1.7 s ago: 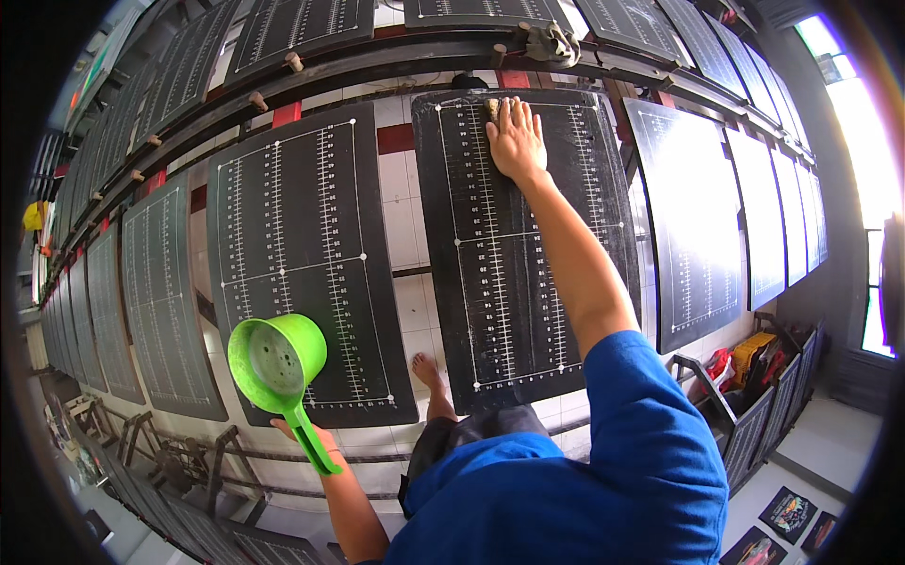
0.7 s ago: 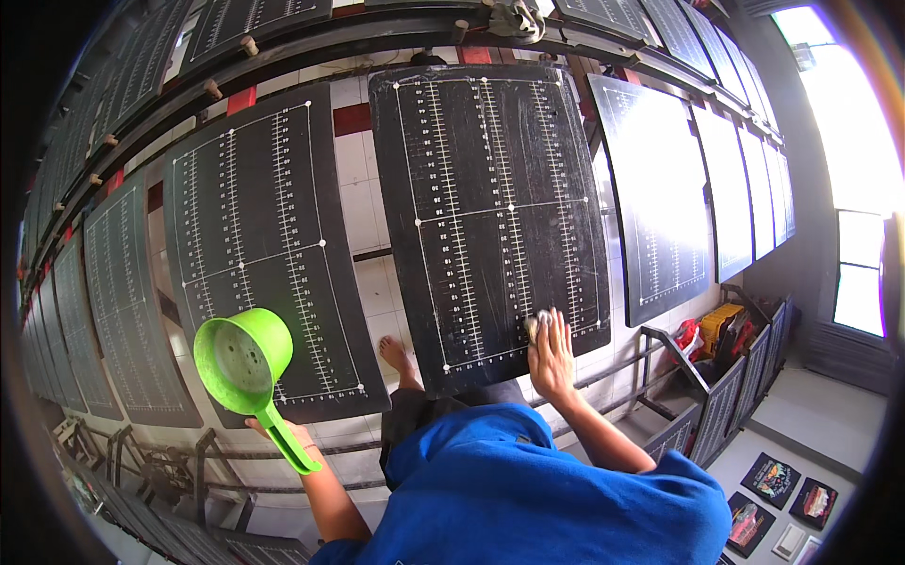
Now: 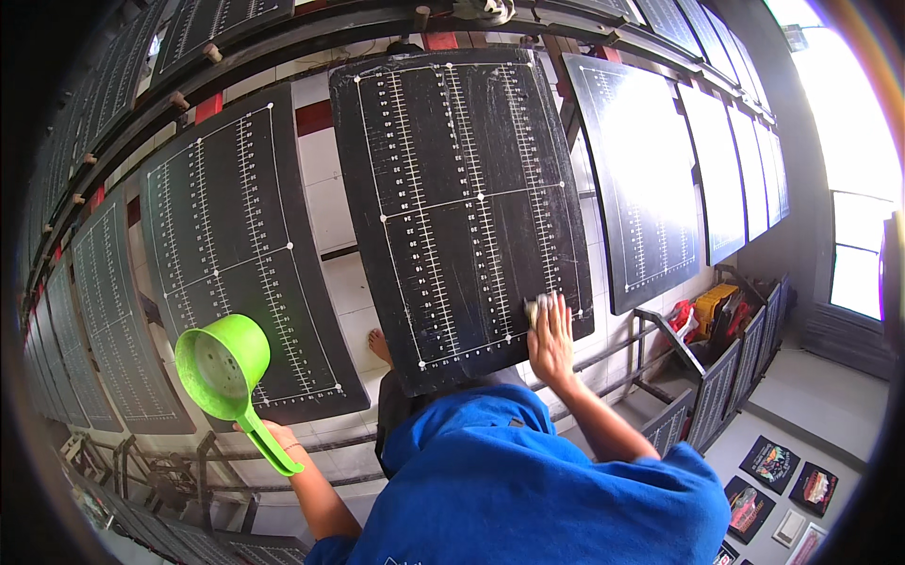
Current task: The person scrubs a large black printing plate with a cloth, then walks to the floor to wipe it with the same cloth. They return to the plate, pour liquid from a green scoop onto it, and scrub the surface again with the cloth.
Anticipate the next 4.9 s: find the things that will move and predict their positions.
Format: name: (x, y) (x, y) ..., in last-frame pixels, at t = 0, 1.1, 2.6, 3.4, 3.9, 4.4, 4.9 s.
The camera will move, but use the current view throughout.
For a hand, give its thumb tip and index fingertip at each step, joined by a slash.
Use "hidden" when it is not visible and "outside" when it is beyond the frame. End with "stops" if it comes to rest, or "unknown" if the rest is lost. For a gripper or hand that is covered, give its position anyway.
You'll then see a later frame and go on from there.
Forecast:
small dirty scrubbing cloth: (542, 309) (545, 140) (577, 307) (588, 310) (591, 299) (576, 296) (557, 253)
left hand: (263, 433)/(252, 418) (248, 439)/(243, 430) (232, 397)/(237, 390) (227, 402)/(239, 392) (236, 418)/(233, 395) (229, 400)/(233, 389) (228, 397)/(235, 395)
right hand: (530, 321)/(543, 288) (540, 164)/(545, 137) (552, 321)/(575, 303) (572, 320)/(592, 307) (578, 301)/(599, 291) (564, 312)/(583, 291) (542, 273)/(557, 248)

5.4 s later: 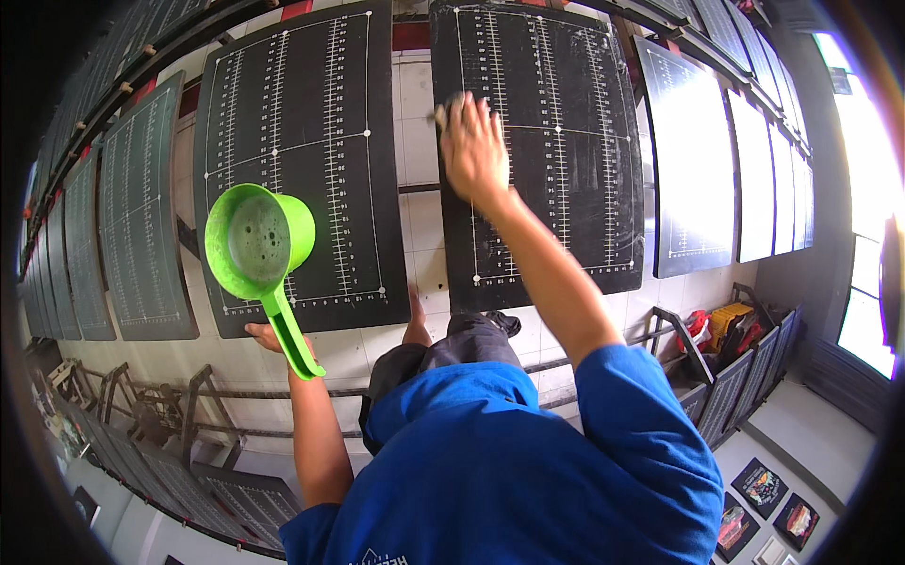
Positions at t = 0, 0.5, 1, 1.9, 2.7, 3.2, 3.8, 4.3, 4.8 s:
small dirty scrubbing cloth: (451, 114) (577, 176) (527, 181) (610, 47) (450, 121) (436, 10) outside (434, 37) (612, 87)
left hand: (259, 323)/(253, 318) (261, 329)/(260, 330) (262, 339)/(247, 338) (272, 350)/(251, 349) (279, 354)/(259, 354) (280, 353)/(261, 354) (279, 351)/(259, 352) (276, 351)/(257, 352) (271, 357)/(257, 352)
right hand: (448, 134)/(462, 101) (566, 199)/(575, 170) (529, 201)/(536, 171) (599, 50)/(624, 49) (466, 161)/(439, 128) (429, 38)/(427, 13) (429, 21)/outside (438, 71)/(433, 47) (604, 96)/(613, 78)

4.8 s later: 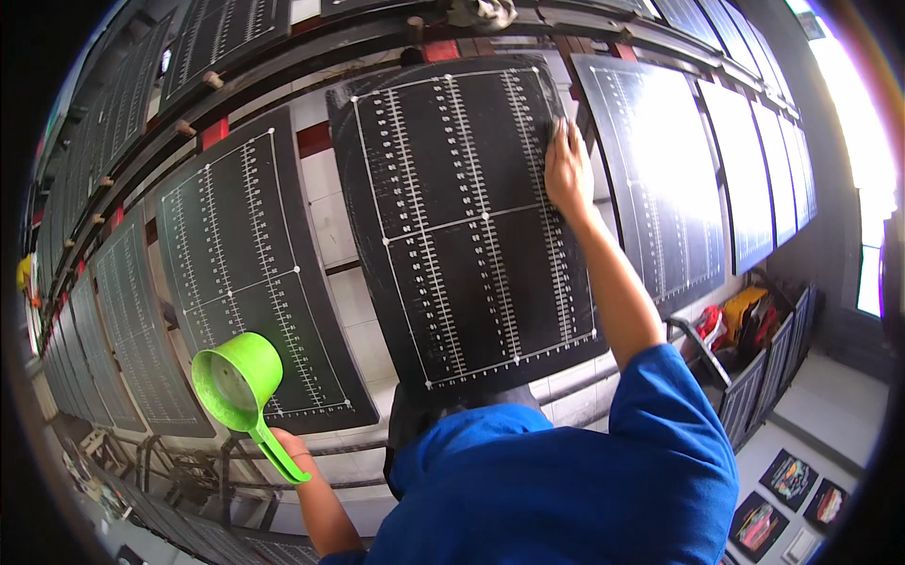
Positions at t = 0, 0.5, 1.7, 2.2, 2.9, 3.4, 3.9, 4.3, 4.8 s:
green plastic scoop: (236, 381) (236, 381) (222, 383) (172, 397) (147, 394) (155, 391) (145, 392) (135, 380) (135, 386)
small dirty scrubbing cloth: (561, 131) (484, 324) (229, 419) (177, 400) (165, 381) (168, 379) (141, 381) (128, 367) (232, 300)
left hand: (282, 433)/(270, 429) (265, 411)/(258, 404) (262, 439)/(263, 441) (203, 447)/(204, 439) (173, 435)/(177, 427) (181, 426)/(189, 426) (170, 424)/(181, 428) (162, 412)/(169, 419) (160, 424)/(168, 419)
right hand: (554, 145)/(562, 120) (462, 343)/(489, 315) (223, 413)/(211, 391) (165, 392)/(164, 374) (168, 390)/(164, 372) (164, 378)/(166, 369) (138, 385)/(142, 374) (124, 373)/(131, 361) (231, 311)/(228, 287)

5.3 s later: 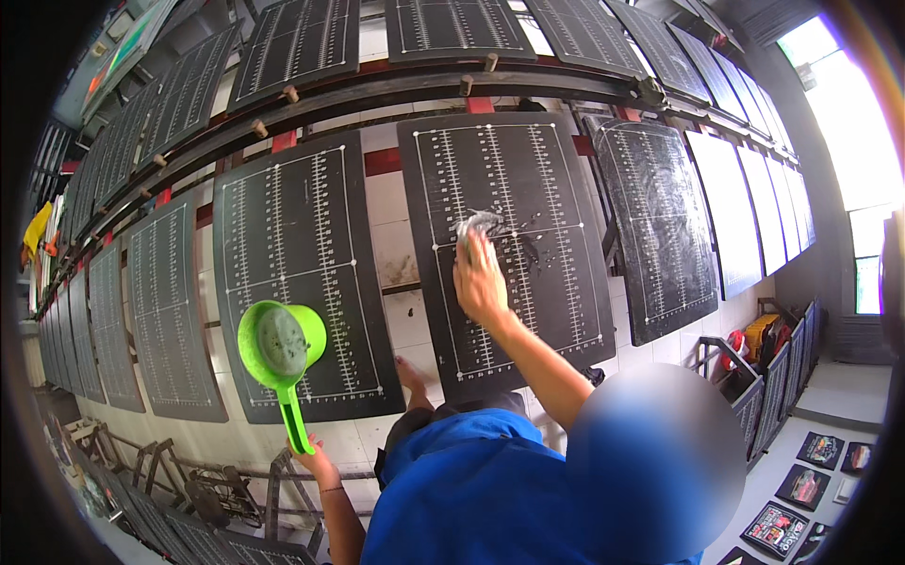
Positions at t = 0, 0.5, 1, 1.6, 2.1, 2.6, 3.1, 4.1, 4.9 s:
small dirty scrubbing cloth: (472, 236) (481, 164) (502, 124) (419, 130) (568, 130) (582, 304) (565, 340) (586, 310) (460, 335)
left hand: (301, 435)/(293, 430) (278, 404)/(277, 400) (278, 409)/(281, 407) (284, 418)/(284, 413) (276, 410)/(268, 417) (281, 403)/(283, 398) (289, 395)/(295, 387) (287, 398)/(294, 391) (284, 406)/(295, 410)
right hand: (462, 266)/(468, 237) (465, 179)/(478, 154) (488, 135)/(500, 114) (407, 148)/(410, 125) (561, 145)/(570, 127) (556, 310)/(577, 296) (541, 351)/(564, 330) (574, 324)/(587, 300) (467, 347)/(463, 335)

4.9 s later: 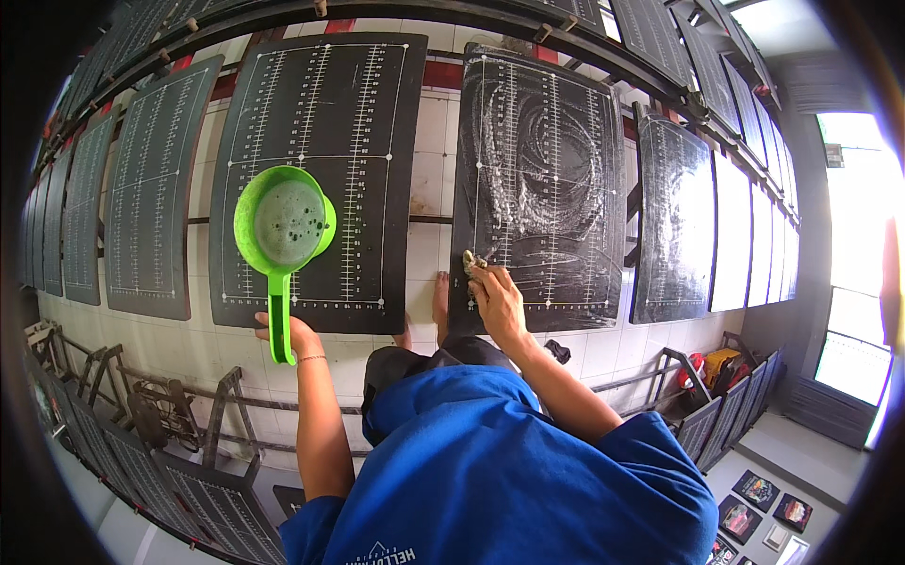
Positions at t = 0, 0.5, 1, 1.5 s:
small dirty scrubbing cloth: (474, 264) (493, 262) (484, 127) (604, 272)
right hand: (478, 279)/(478, 265) (498, 268)/(500, 259) (492, 135)/(487, 127) (600, 279)/(605, 271)

